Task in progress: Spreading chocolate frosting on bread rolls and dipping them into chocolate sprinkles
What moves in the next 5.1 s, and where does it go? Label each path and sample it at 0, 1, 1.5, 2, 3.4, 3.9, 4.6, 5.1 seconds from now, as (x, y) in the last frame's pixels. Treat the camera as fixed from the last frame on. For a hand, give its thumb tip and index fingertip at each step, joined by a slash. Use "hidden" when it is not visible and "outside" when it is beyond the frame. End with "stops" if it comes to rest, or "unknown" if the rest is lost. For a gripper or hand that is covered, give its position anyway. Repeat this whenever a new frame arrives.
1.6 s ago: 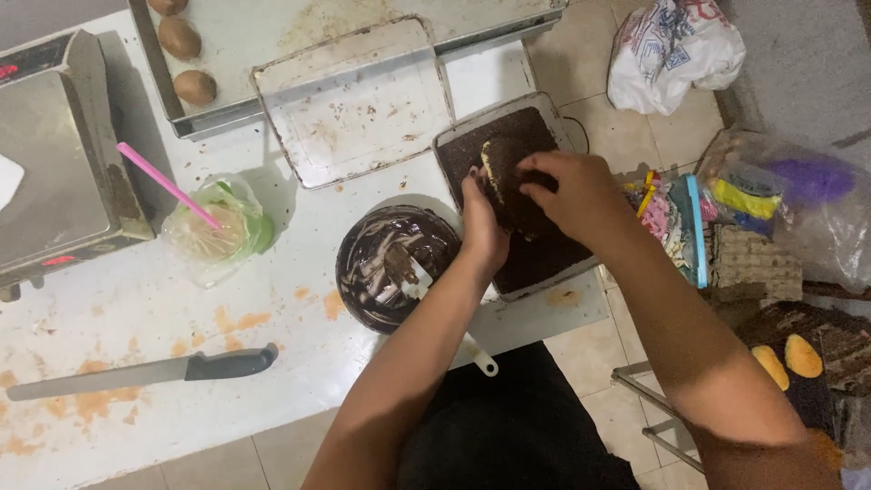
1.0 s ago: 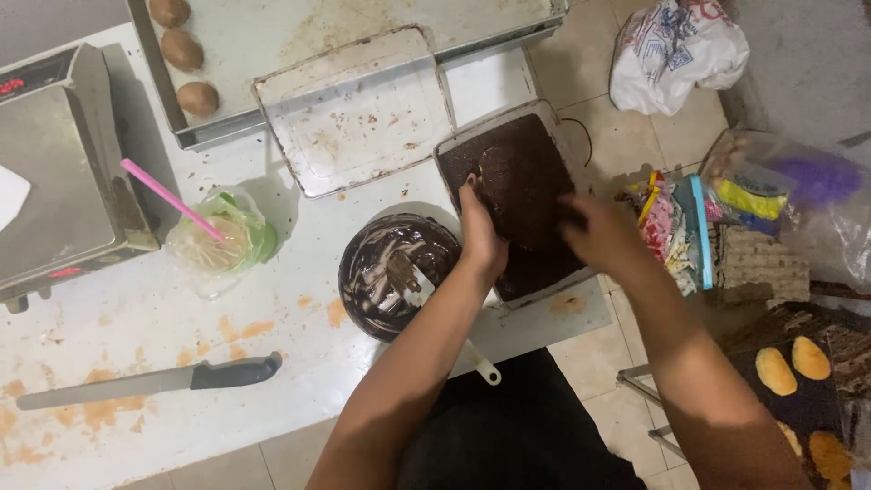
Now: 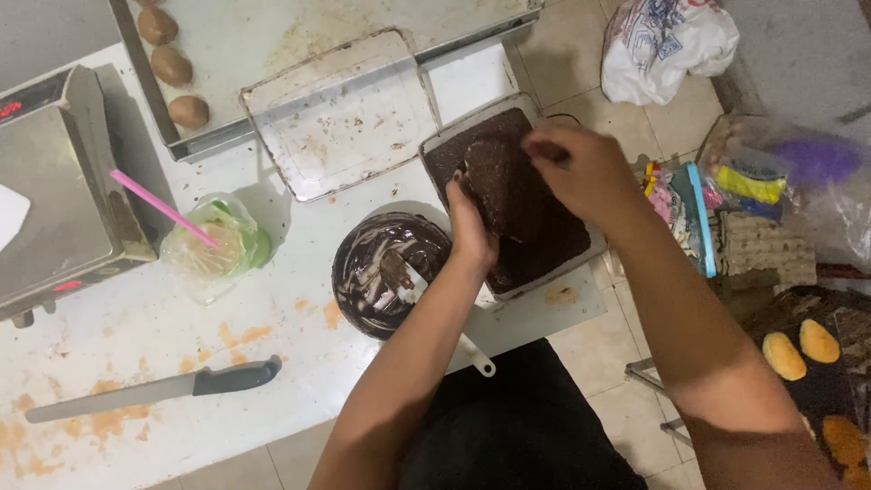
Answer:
chocolate sprinkle-coated bread roll: (502, 186) (506, 181) (541, 194) (577, 202) (534, 175) (532, 175) (527, 173) (505, 174)
left hand: (458, 159)/(481, 161) (454, 156)/(482, 159) (476, 165)/(488, 153) (500, 151)/(502, 150) (505, 89)/(531, 124) (496, 88)/(519, 116) (461, 113)/(484, 141) (445, 128)/(457, 151)
right hand: (535, 169)/(529, 155) (499, 230)/(549, 156) (545, 231)/(573, 180) (569, 233)/(588, 181) (596, 196)/(570, 178) (614, 194)/(578, 175) (601, 191)/(565, 182) (544, 228)/(547, 209)

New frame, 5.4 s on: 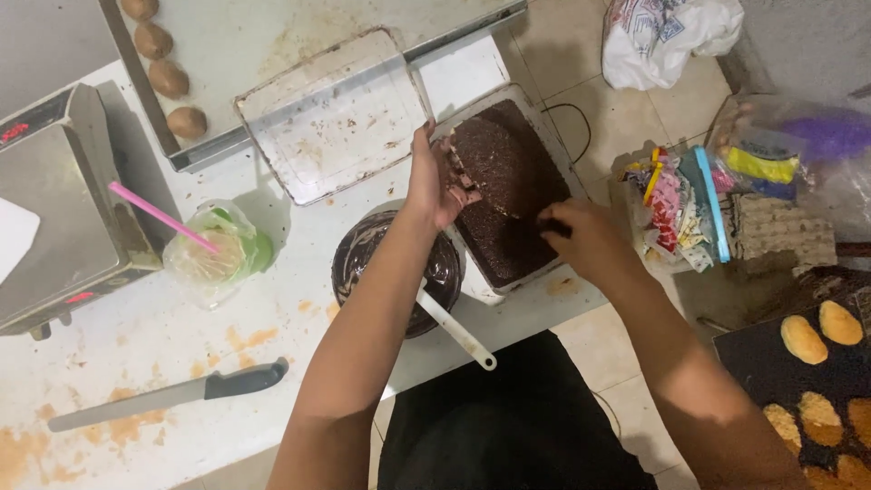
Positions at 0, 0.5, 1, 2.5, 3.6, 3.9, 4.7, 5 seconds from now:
chocolate sprinkle-coated bread roll: (494, 167) (489, 171) (516, 162) (501, 177) (463, 161) (482, 161) (488, 173) (507, 183)
left hand: (431, 111)/(450, 135) (441, 124)/(456, 147) (470, 117)/(483, 140) (480, 86)/(478, 109) (424, 83)/(442, 124) (452, 82)/(447, 85) (493, 81)/(461, 110) (504, 88)/(484, 121)
right hand: (549, 227)/(540, 214) (534, 182)/(533, 154) (507, 217)/(538, 175) (508, 226)/(536, 177) (494, 237)/(516, 183) (489, 230)/(522, 179) (493, 226)/(533, 182) (519, 252)/(560, 199)

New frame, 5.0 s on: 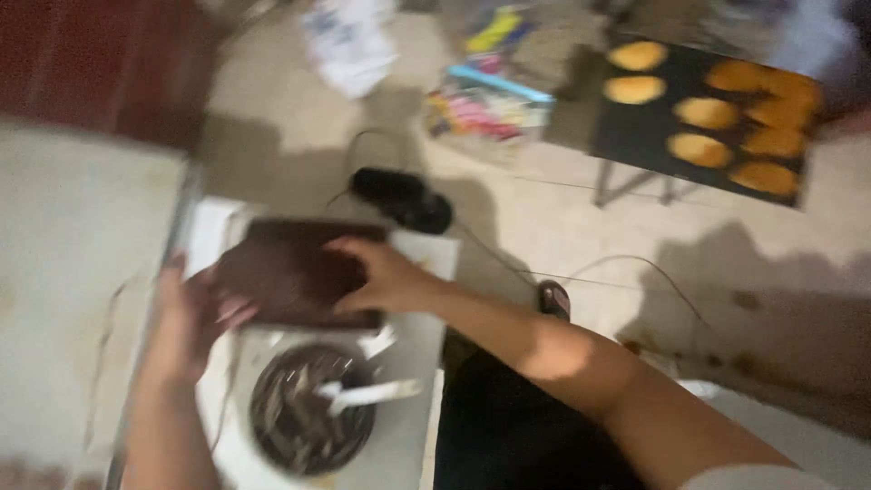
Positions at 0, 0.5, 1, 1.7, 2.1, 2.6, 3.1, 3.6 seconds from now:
chocolate sprinkle-coated bread roll: (288, 276) (576, 116) (642, 137) (623, 144) (611, 124) (611, 124) hidden hidden
left hand: (185, 251)/(230, 264) (535, 63)/(516, 96) (622, 98)/(614, 124) (601, 118)/(602, 147) (541, 141)/(576, 145) (352, 251)/(344, 238) (266, 303)/(243, 274) (301, 293)/(262, 273)
right hand: (337, 307)/(332, 242) (621, 155)/(621, 107) (658, 151)/(661, 136) (644, 154)/(642, 140) (640, 109)/(631, 95) (365, 203)/(350, 232) (315, 273)/(287, 266) (315, 266)/(290, 263)

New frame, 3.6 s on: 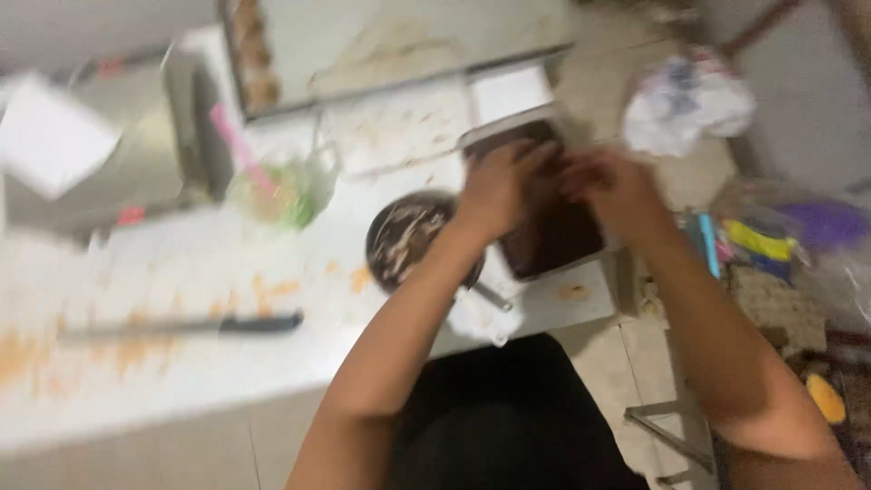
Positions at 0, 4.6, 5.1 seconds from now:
chocolate sprinkle-coated bread roll: (763, 408) (763, 408) (738, 408)
right hand: (568, 194)/(560, 170) (778, 425)/(790, 416) (718, 422)/(750, 411)

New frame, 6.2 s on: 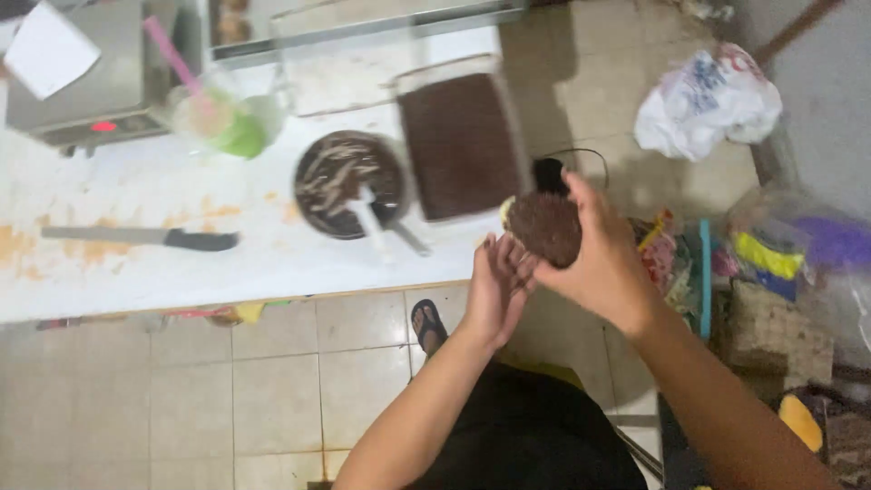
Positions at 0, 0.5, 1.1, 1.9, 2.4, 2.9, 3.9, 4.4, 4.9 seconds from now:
chocolate sprinkle-coated bread roll: (544, 229) (432, 153) (329, 46) (225, 119) (254, 118) (266, 103) (260, 105) (248, 110) (282, 129)
white plastic spatula: (367, 222) (367, 222) (367, 222) (334, 207) (363, 156) (321, 138) (285, 124) (327, 174) (284, 142)
left hand: (490, 238)/(520, 229) (376, 153)/(420, 148) (265, 52)/(301, 67) (171, 141)/(210, 140) (211, 149)/(244, 140) (225, 136)/(253, 136) (216, 131)/(248, 128) (199, 131)/(235, 124) (227, 141)/(270, 151)
right hand: (541, 265)/(566, 171) (453, 94)/(480, 67) (380, 200)/(384, 187) (374, 223)/(383, 225) (419, 200)/(417, 182) (395, 178)/(394, 169) (402, 171)/(381, 153) (420, 213)/(428, 203) (459, 158)/(465, 144)

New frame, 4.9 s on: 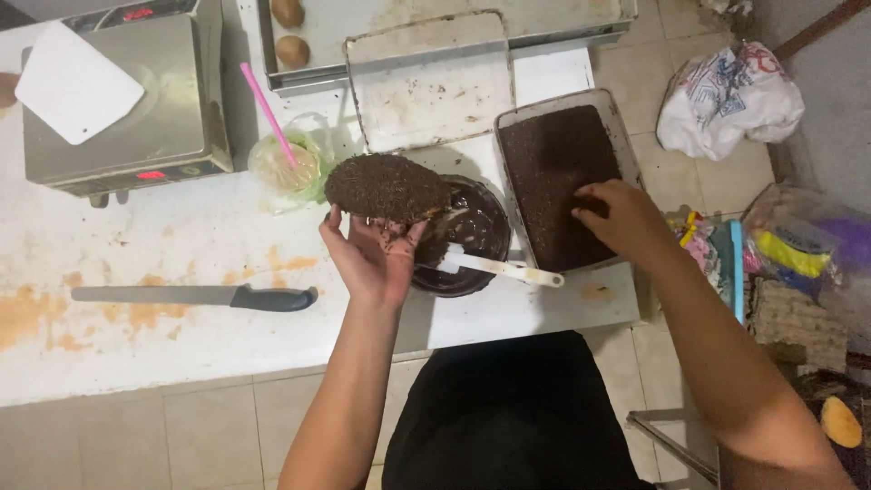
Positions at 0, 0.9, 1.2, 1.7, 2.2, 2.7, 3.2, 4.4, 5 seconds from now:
chocolate sprinkle-coated bread roll: (388, 189) (498, 150) (554, 129) (551, 131) (536, 135) (537, 145) (531, 139) (576, 162) (560, 146)
left hand: (336, 212)/(364, 209) (437, 165)/(466, 169) (504, 143)/(528, 123) (499, 140)/(524, 146) (488, 145)/(508, 145) (490, 153)/(499, 157) (479, 151)/(489, 155) (520, 142)/(537, 144) (507, 119)/(519, 126)
right hand: (578, 210)/(577, 192) (604, 174)/(603, 149) (618, 131)/(612, 111) (613, 145)/(615, 118) (571, 231)/(576, 204) (606, 153)/(603, 130) (618, 170)/(621, 151) (611, 132)/(581, 130) (575, 238)/(579, 217)

